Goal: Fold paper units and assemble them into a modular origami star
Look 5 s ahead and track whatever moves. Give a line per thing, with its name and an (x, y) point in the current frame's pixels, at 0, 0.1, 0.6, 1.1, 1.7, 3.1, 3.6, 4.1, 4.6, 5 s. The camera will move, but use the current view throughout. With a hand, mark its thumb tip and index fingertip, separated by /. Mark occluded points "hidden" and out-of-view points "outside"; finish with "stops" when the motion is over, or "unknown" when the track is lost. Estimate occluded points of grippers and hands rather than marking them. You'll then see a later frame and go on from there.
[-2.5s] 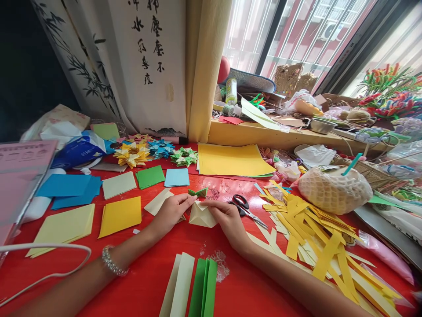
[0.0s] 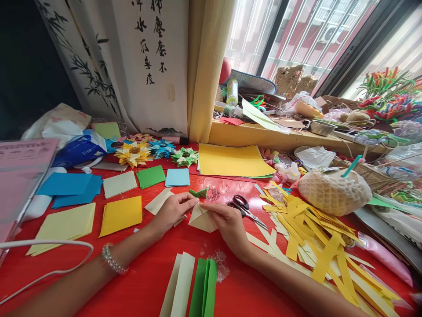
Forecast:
cream paper folded into a pointed origami unit: (202, 218) (202, 219) (200, 219) (202, 222) (201, 213) (206, 201) (203, 207) (205, 210) (204, 215) (204, 215)
left hand: (199, 198)/(198, 207) (199, 198)/(198, 207) (198, 198)/(195, 208) (201, 204)/(201, 212) (194, 195)/(192, 204) (203, 207)/(200, 213) (199, 198)/(197, 199) (199, 199)/(202, 198) (199, 198)/(200, 201) (201, 202)/(198, 207)
right hand: (210, 209)/(199, 204) (210, 209)/(199, 205) (210, 212)/(197, 208) (206, 207)/(200, 208) (212, 200)/(211, 209) (208, 205)/(205, 212) (211, 202)/(204, 212) (214, 200)/(207, 194) (213, 204)/(205, 201) (214, 200)/(206, 196)

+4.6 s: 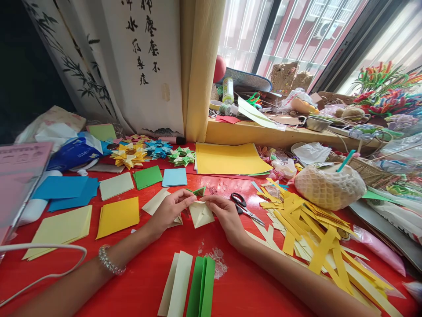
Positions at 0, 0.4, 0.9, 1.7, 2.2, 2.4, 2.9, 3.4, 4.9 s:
cream paper folded into a pointed origami unit: (201, 214) (201, 213) (203, 219) (201, 203) (200, 204) (200, 204) (200, 203) (198, 203) (196, 211)
left hand: (195, 197)/(197, 200) (197, 202)/(194, 206) (201, 207)/(196, 211) (196, 202)/(197, 198) (196, 201)/(196, 198) (196, 201)/(196, 194) (192, 197)/(194, 199) (194, 198)/(191, 199) (197, 202)/(198, 204)
right hand: (210, 202)/(201, 200) (211, 198)/(203, 195) (207, 202)/(202, 208) (207, 199)/(204, 202) (207, 200)/(204, 200) (209, 201)/(206, 198) (211, 200)/(208, 202) (208, 207)/(206, 213) (205, 203)/(204, 210)

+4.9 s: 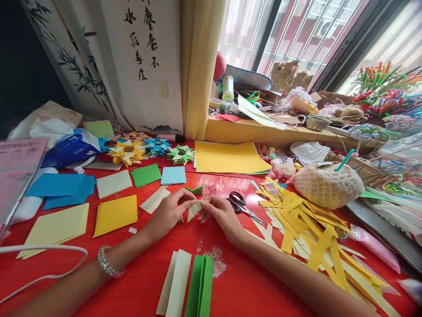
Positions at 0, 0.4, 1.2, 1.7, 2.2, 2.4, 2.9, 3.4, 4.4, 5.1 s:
cream paper folded into a pointed origami unit: (194, 210) (195, 203) (196, 198) (197, 198) (198, 199) (198, 198) (198, 200) (198, 201) (197, 203) (196, 209)
left hand: (196, 201)/(197, 203) (195, 200)/(194, 195) (193, 198)/(197, 192) (193, 198)/(198, 191) (194, 199)/(198, 191) (192, 199)/(198, 198) (193, 202)/(199, 200) (196, 200)/(198, 202) (198, 205)/(196, 195) (198, 202)/(196, 205)
right hand: (204, 201)/(203, 209) (205, 199)/(202, 205) (205, 199)/(203, 196) (207, 198)/(206, 196) (208, 199)/(208, 197) (208, 200)/(207, 199) (206, 200)/(202, 198) (207, 200)/(201, 199) (205, 201)/(205, 197) (199, 205)/(201, 211)

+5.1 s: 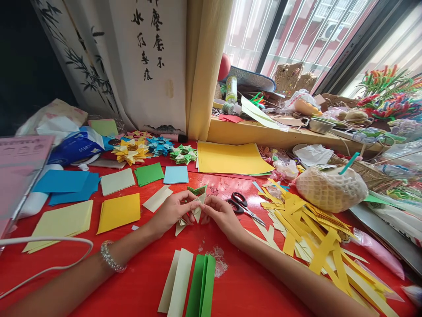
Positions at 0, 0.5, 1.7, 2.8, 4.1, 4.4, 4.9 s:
cream paper folded into a pointed origami unit: (198, 209) (197, 207) (199, 200) (195, 211) (198, 201) (200, 198) (201, 202)
left hand: (201, 201)/(199, 205) (199, 200)/(193, 209) (198, 200)/(201, 196) (199, 200)/(198, 208) (196, 201)/(186, 211) (197, 200)/(192, 212) (173, 182)/(178, 187)
right hand: (202, 205)/(203, 211) (199, 209)/(198, 216) (206, 199)/(202, 200) (198, 211)/(200, 224) (204, 203)/(205, 212) (208, 199)/(207, 209) (211, 195)/(212, 210)

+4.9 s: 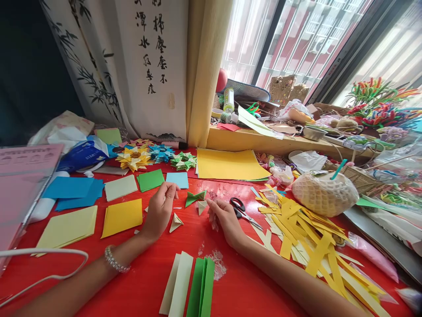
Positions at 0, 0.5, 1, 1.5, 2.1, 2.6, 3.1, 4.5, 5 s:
cream folded paper rectangle: (148, 209) (159, 199) (201, 217) (200, 214) (203, 220) (203, 221) (204, 222) (202, 217) (202, 217)
left hand: (175, 188)/(179, 192) (162, 188)/(160, 192) (199, 204)/(199, 210) (192, 205)/(193, 205) (194, 218)/(203, 214) (194, 219)/(203, 216) (194, 221)/(203, 218) (199, 206)/(198, 204) (198, 205)/(196, 209)
right hand: (210, 199)/(212, 214) (209, 200)/(211, 222) (204, 208)/(197, 208) (212, 201)/(204, 200) (210, 203)/(202, 203) (209, 204)/(201, 207) (208, 204)/(200, 208) (203, 210)/(202, 198) (203, 211)/(199, 208)

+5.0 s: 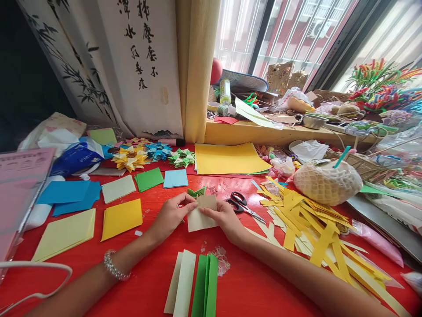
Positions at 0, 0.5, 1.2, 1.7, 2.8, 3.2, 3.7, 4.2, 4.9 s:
cream folded paper rectangle: (202, 214) (202, 214) (203, 216) (200, 219) (201, 218) (203, 198) (203, 208) (201, 213) (200, 217)
left hand: (198, 203)/(196, 207) (195, 199)/(196, 209) (193, 196)/(194, 208) (194, 198)/(193, 207) (195, 199)/(193, 209) (191, 193)/(192, 200) (198, 203)/(196, 207) (196, 199)/(195, 207) (196, 200)/(194, 209)
right hand: (203, 208)/(198, 205) (208, 202)/(202, 193) (209, 205)/(199, 203) (207, 208)/(197, 206) (208, 202)/(212, 211) (203, 208)/(201, 197) (210, 200)/(202, 199) (209, 203)/(201, 196) (208, 207)/(198, 204)

